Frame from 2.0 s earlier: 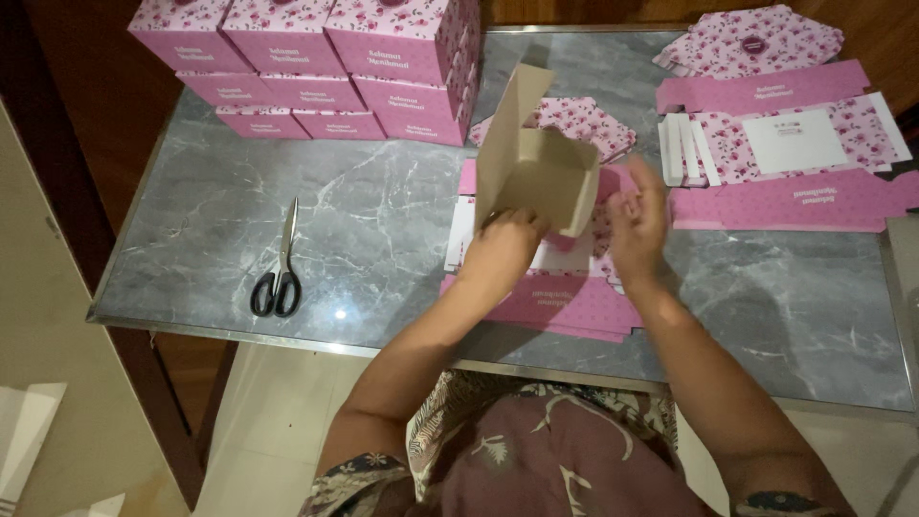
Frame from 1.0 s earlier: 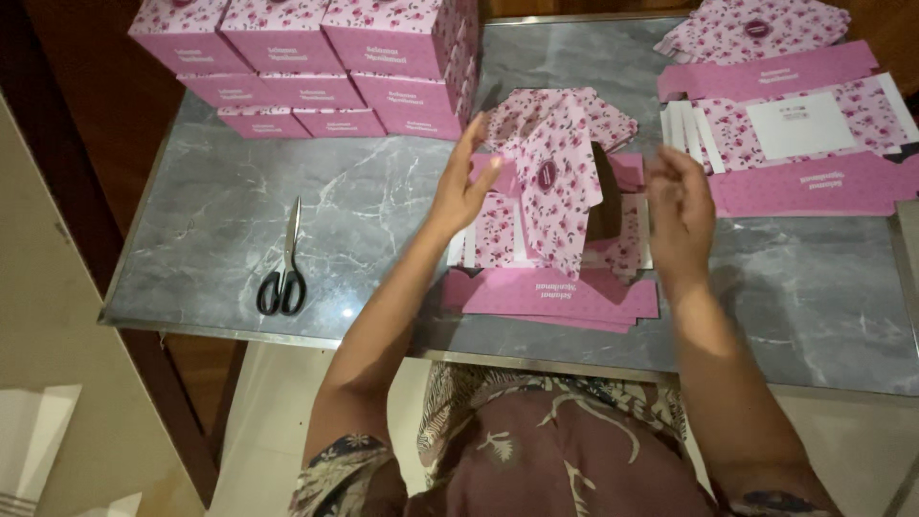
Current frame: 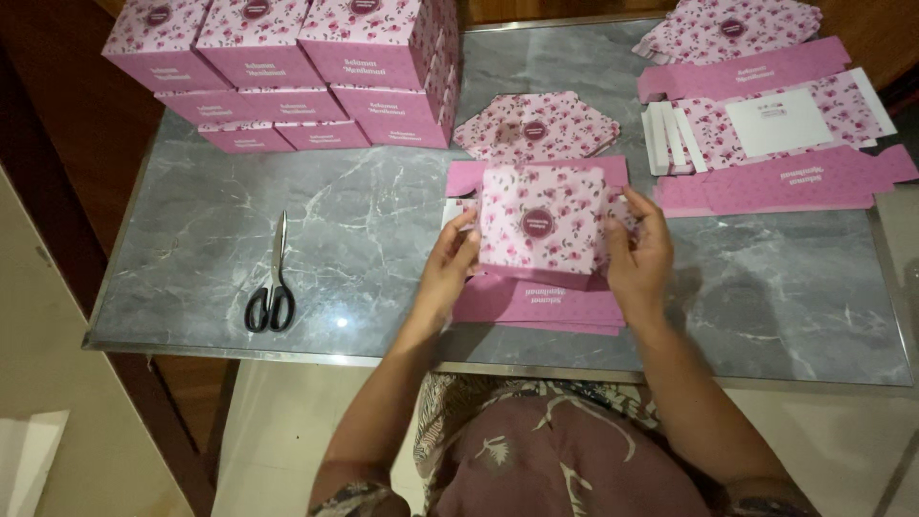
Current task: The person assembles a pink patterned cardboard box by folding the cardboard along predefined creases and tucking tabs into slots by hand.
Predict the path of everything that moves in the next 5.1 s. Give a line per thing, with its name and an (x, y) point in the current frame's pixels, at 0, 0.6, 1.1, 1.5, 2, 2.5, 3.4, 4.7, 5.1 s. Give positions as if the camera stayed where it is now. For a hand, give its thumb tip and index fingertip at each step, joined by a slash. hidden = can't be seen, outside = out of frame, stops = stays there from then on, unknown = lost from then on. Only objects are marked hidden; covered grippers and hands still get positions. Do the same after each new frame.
pink floral cardboard box: (541, 223) (536, 236) (539, 238) (548, 239) (560, 240) (559, 239) (522, 247) (517, 201) (519, 181)
left hand: (477, 237)/(476, 213) (485, 250)/(480, 220) (483, 254)/(473, 228) (493, 272)/(473, 231) (508, 294)/(509, 274) (508, 290)/(518, 281) (490, 302)/(462, 214) (465, 251)/(458, 174) (476, 173)/(463, 131)
right hand: (609, 222)/(626, 191) (580, 239)/(601, 197) (577, 240)/(602, 195) (583, 247)/(614, 194) (603, 260)/(620, 222) (601, 257)/(619, 224) (576, 276)/(587, 243) (552, 247)/(587, 158) (550, 212)/(583, 141)

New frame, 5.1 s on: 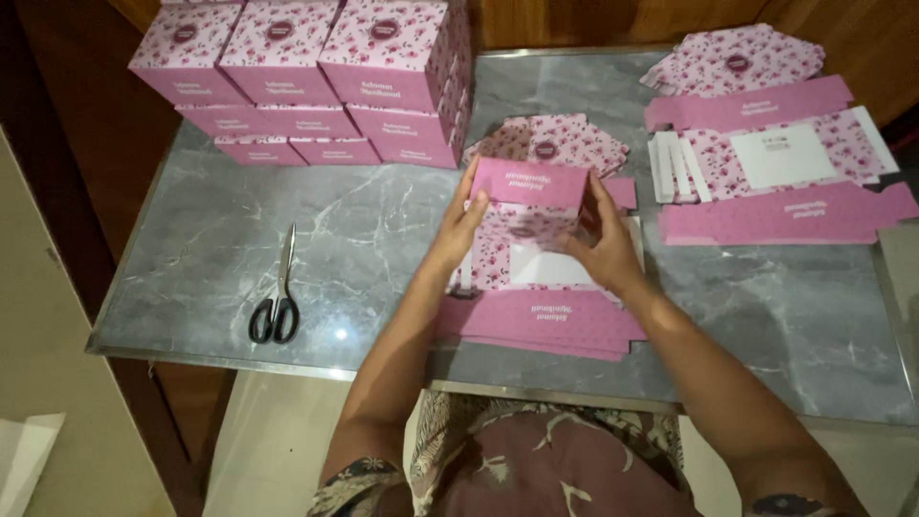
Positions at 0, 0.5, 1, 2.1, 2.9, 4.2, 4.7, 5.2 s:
left hand: (487, 192)/(475, 151) (509, 209)/(483, 160) (519, 215)/(487, 157) (529, 224)/(493, 160) (503, 227)/(493, 159) (498, 219)/(486, 171) (494, 220)/(499, 192) (501, 230)/(498, 171)
right hand: (558, 232)/(592, 165) (582, 229)/(596, 176) (590, 230)/(601, 172) (583, 228)/(603, 169) (582, 226)/(604, 170) (582, 220)/(582, 182) (576, 224)/(594, 172) (561, 229)/(579, 174)

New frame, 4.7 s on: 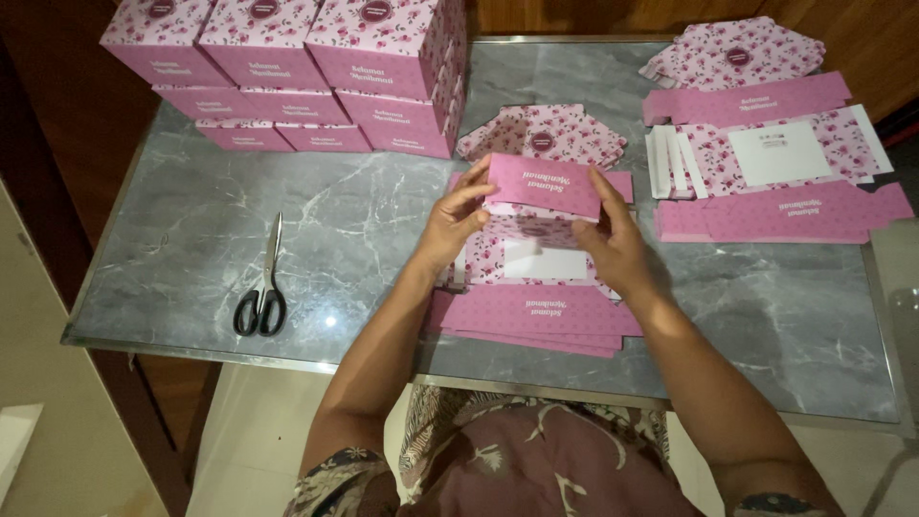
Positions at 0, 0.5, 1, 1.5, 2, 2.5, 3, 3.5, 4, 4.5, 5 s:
pink floral cardboard box: (543, 192) (543, 201) (542, 203) (533, 183) (536, 180) (538, 178) (532, 204) (532, 221) (536, 221) (541, 223) (538, 213)
left hand: (489, 217)/(494, 188) (496, 228)/(494, 166) (494, 234)/(489, 158) (519, 238)/(489, 169) (519, 234)/(505, 188) (525, 231)/(507, 190) (492, 236)/(483, 184) (487, 243)/(498, 201) (507, 230)/(510, 214) (515, 243)/(522, 224) (529, 251)/(522, 198)
right hand: (574, 223)/(593, 170) (558, 228)/(578, 172) (546, 222)/(559, 180) (515, 235)/(523, 207) (523, 232)/(529, 207) (522, 227)/(527, 215) (586, 217)/(601, 154) (579, 229)/(585, 182) (563, 228)/(568, 201) (549, 234)/(563, 198) (538, 235)/(526, 229)

